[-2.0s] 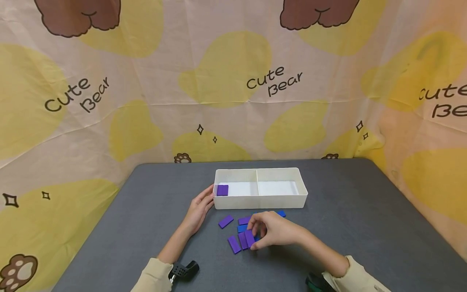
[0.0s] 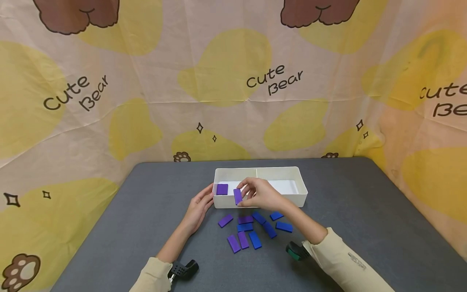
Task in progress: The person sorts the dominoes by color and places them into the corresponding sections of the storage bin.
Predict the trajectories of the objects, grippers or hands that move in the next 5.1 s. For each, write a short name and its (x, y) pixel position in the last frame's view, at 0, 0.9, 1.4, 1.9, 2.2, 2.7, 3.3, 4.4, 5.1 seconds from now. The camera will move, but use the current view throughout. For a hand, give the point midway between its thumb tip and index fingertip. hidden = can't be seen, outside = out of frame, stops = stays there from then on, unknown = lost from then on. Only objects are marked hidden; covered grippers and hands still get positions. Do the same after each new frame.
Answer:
purple domino: (238, 196) (233, 184) (232, 181) (231, 181) (230, 181) (230, 186) stops
right hand: (236, 199) (230, 185) (229, 183) (228, 183) (228, 183) (227, 188) (228, 190) (227, 190) (230, 186)

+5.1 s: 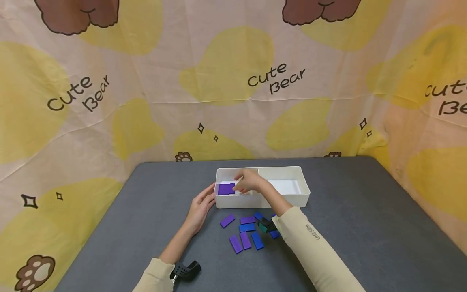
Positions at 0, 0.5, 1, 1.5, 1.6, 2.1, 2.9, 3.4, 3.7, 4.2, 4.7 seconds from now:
right hand: (232, 185) (233, 185) (234, 188) (239, 200) (240, 202) (242, 213) (249, 222) (249, 226) (249, 228) (251, 226) (251, 222)

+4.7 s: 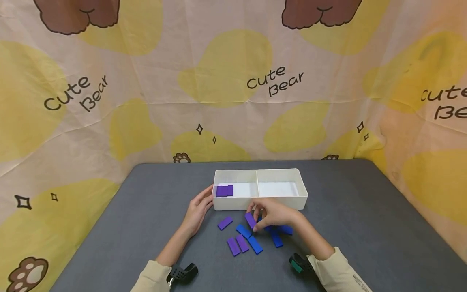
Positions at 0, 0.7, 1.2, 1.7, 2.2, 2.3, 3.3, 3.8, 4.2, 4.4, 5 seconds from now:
purple domino: (251, 221) (249, 208) (245, 194) (241, 186) (239, 184) (238, 184) (234, 186) (235, 187) stops
right hand: (249, 224) (247, 211) (242, 197) (238, 188) (235, 185) (235, 185) (231, 188) stops

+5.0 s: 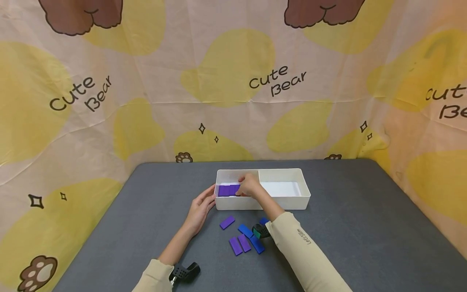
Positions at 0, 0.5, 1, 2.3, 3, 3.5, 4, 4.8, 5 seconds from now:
purple domino: (244, 243) (244, 243) (244, 243) (244, 243) (244, 243) (244, 242) (244, 242) (244, 237) (245, 233)
right hand: (234, 189) (234, 185) (234, 184) (237, 206) (240, 232) (240, 243) (240, 244) (241, 239) (242, 235)

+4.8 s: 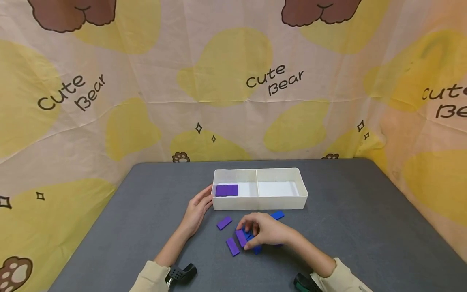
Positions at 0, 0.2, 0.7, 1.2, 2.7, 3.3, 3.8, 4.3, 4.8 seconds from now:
purple domino: (242, 238) (242, 235) (244, 228) (244, 215) (249, 186) (245, 186) (244, 187) stops
right hand: (239, 241) (239, 237) (241, 230) (241, 219) (246, 188) (242, 188) (241, 190) stops

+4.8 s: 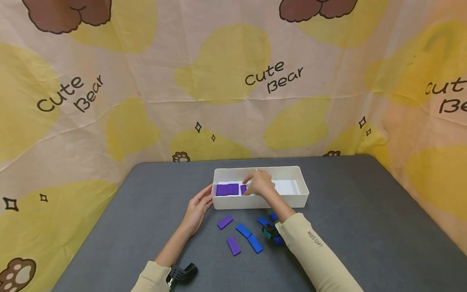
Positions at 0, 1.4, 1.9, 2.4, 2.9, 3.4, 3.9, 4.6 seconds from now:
right hand: (241, 191) (241, 191) (241, 190) (240, 190) (242, 187) (244, 183) (244, 186) (237, 200)

